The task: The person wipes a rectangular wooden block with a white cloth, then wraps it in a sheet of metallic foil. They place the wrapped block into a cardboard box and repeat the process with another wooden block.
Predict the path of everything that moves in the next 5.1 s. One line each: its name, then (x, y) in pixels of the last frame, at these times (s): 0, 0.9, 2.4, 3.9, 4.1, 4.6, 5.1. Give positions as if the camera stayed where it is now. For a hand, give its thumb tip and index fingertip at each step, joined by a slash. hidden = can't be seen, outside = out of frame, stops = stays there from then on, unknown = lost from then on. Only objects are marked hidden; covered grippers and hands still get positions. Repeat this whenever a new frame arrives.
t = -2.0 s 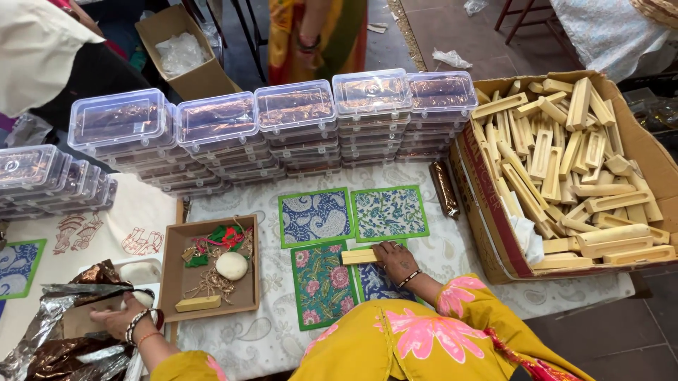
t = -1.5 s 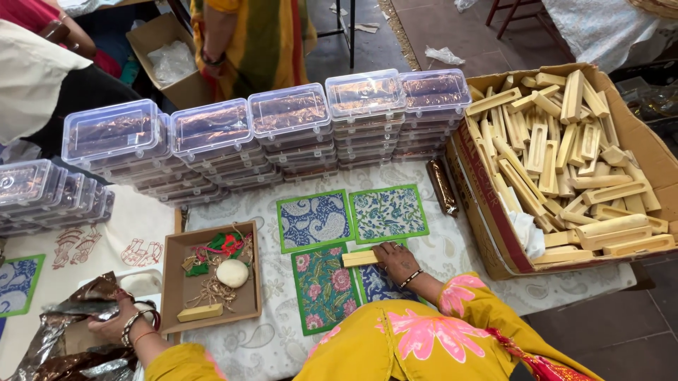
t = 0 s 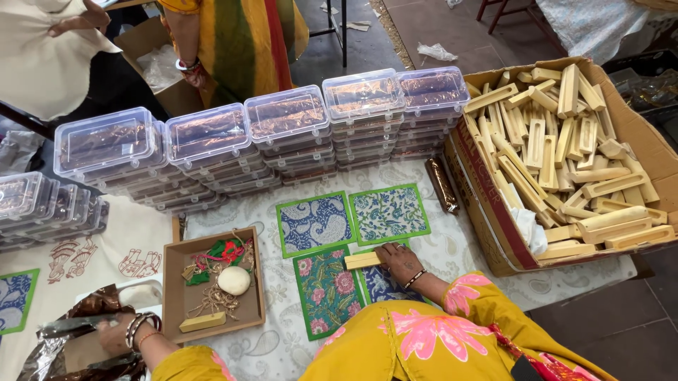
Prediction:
rectangular wooden block: (364, 259) (363, 258) (370, 226) (352, 287) (351, 291) (362, 247) (349, 247)
copper and silver foil sheet: (76, 326) (48, 356) (320, 237) (338, 236) (337, 231) (327, 238) (331, 253)
left hand: (114, 311)/(108, 315) (64, 338)/(66, 340) (365, 260)/(365, 256) (338, 239)/(328, 233) (346, 248)/(330, 242) (331, 251)/(325, 258) (339, 264)/(333, 260)
right hand: (384, 265)/(377, 248) (381, 265)/(375, 247) (374, 237)/(371, 229) (372, 276)/(358, 266) (371, 281)/(358, 271) (370, 260)/(368, 247) (359, 260)/(360, 250)

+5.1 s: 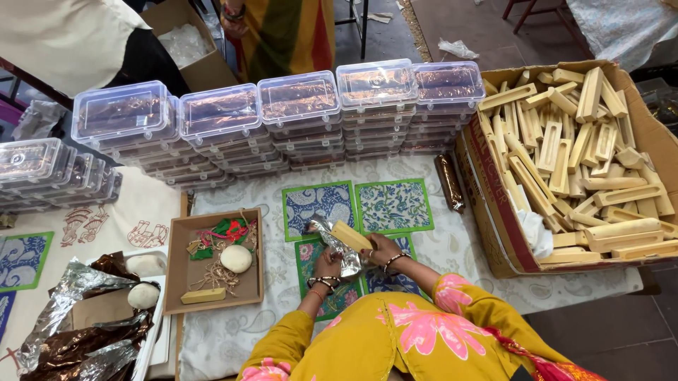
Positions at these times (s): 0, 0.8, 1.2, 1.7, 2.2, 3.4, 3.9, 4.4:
rectangular wooden block: (353, 238) (367, 241) (366, 242) (386, 226) (384, 230) stops
copper and silver foil sheet: (335, 243) (342, 235) (342, 237) (349, 228) (351, 232) (343, 216) (341, 221) (346, 239)
left hand: (341, 255)/(336, 251) (349, 245)/(355, 242) (350, 244)/(354, 245) (344, 239)/(341, 234) (355, 256)/(339, 235) (341, 242)/(348, 242) (344, 249)/(339, 234) (342, 246)/(314, 228)
right hand: (361, 252)/(363, 242) (376, 244)/(363, 250) (375, 246)/(363, 251) (386, 232)/(381, 232) (385, 235)/(380, 237) (388, 231)/(372, 234) (385, 232)/(383, 232) (381, 233)/(379, 238)

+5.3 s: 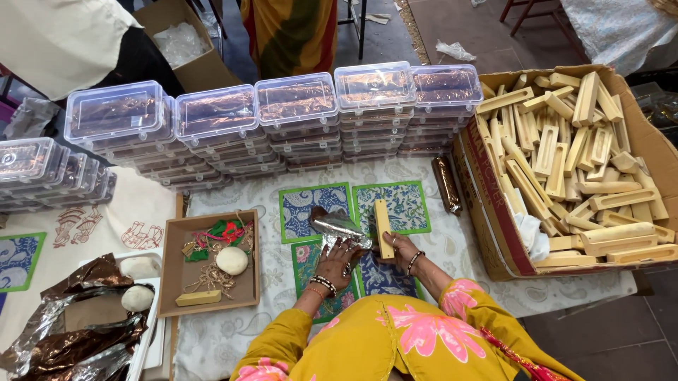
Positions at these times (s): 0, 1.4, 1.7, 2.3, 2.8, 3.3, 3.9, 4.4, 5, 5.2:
rectangular wooden block: (383, 229) (380, 205) (357, 218) (360, 230) (360, 226) (356, 240) (347, 264) (354, 262) (353, 231) (355, 223)
copper and silver foil sheet: (341, 230) (348, 241) (344, 245) (344, 239) (346, 243) (342, 244) (352, 237) (351, 232) (350, 207) (358, 195)
left hand: (348, 275)/(358, 246) (357, 266)/(354, 233) (364, 272)/(354, 234) (357, 264)/(346, 240) (377, 294)/(380, 270) (355, 272)/(359, 259) (336, 265)/(334, 244) (339, 273)/(345, 261) (341, 243)/(347, 225) (354, 225)/(345, 211)
right hand: (385, 233)/(380, 237) (380, 210)/(376, 211) (360, 229)/(359, 223) (364, 240)/(369, 236) (365, 236)/(367, 234) (362, 251)/(364, 244) (360, 272)/(358, 255) (360, 271)/(359, 253) (362, 238)/(364, 224) (370, 233)/(369, 216)

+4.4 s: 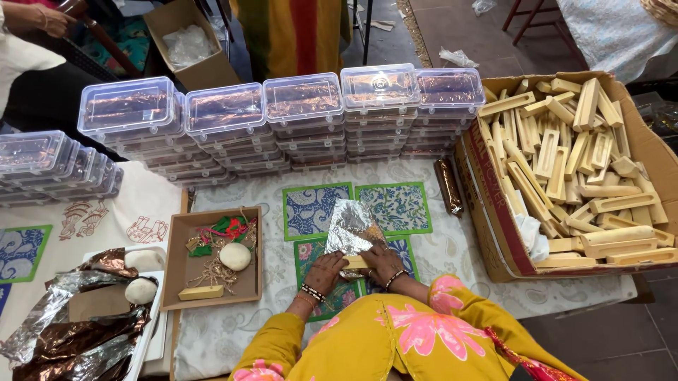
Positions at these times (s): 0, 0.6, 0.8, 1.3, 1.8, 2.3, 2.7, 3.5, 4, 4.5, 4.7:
rectangular wooden block: (355, 262) (354, 232) (356, 224) (362, 216) (362, 216) (362, 213) (364, 213) (368, 212) (370, 213) stops
copper and silver foil sheet: (352, 233) (351, 208) (360, 195) (370, 191) (370, 190) (370, 190) (370, 189) (368, 189) stops
left hand: (340, 273)/(346, 261) (342, 243)/(349, 226) (355, 225)/(346, 212) (351, 235)/(353, 210) (346, 224)/(351, 210) (345, 221)/(350, 210) (344, 221)/(350, 210) (348, 224)/(349, 214) (347, 226)/(349, 213) (350, 229)/(361, 212) (359, 228)/(361, 212)
right hand: (361, 271)/(360, 253) (364, 238)/(365, 225) (372, 234)/(370, 217) (377, 224)/(376, 213) (378, 224)/(374, 209) (367, 231)/(373, 203) (387, 220)/(384, 210) (391, 226)/(388, 210) (389, 215)/(390, 215) (385, 221)/(389, 220) (386, 220)/(386, 224)

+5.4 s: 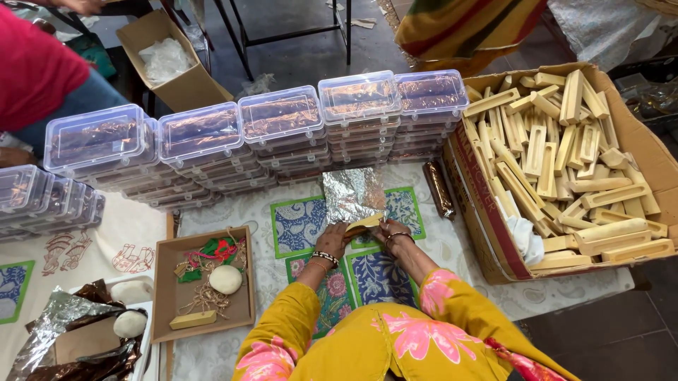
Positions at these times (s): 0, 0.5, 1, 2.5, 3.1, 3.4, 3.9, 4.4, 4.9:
rectangular wooden block: (364, 222) (362, 224) (356, 231) (363, 229) (356, 233) (349, 232) (349, 233) (357, 235) (357, 234)
copper and silver foil sheet: (353, 198) (360, 203) (361, 205) (361, 206) (362, 208) (364, 210) (360, 210) stops
left hand: (348, 239)/(349, 223) (347, 242)/(350, 226) (349, 243)/(351, 226) (346, 242)/(351, 227) (342, 243)/(349, 227) (331, 242)/(336, 229) (333, 249)/(337, 246) (344, 237)/(345, 231) (356, 251)/(351, 236)
right hand: (382, 222)/(385, 218) (396, 222)/(397, 215) (364, 244)/(357, 228) (372, 249)/(371, 245) (365, 240)/(358, 223) stops

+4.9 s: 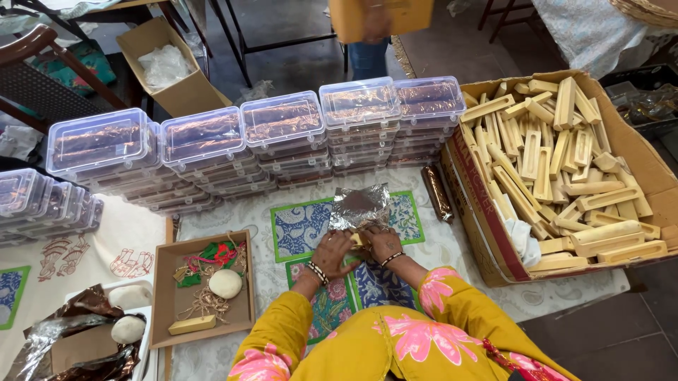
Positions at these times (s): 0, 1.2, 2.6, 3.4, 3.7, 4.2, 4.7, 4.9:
left hand: (357, 256)/(352, 241) (347, 239)/(353, 232) (347, 231)/(348, 222) (342, 225)/(346, 220) (348, 240)/(349, 224) (346, 238)/(348, 226) (341, 234)/(346, 226) (339, 234)/(344, 229)
right hand: (365, 247)/(361, 231) (364, 247)/(365, 234) (376, 227)/(373, 222) (369, 235)/(356, 220) (367, 237)/(358, 219) (367, 231)/(364, 215) (371, 237)/(362, 222) (368, 239)/(362, 224)

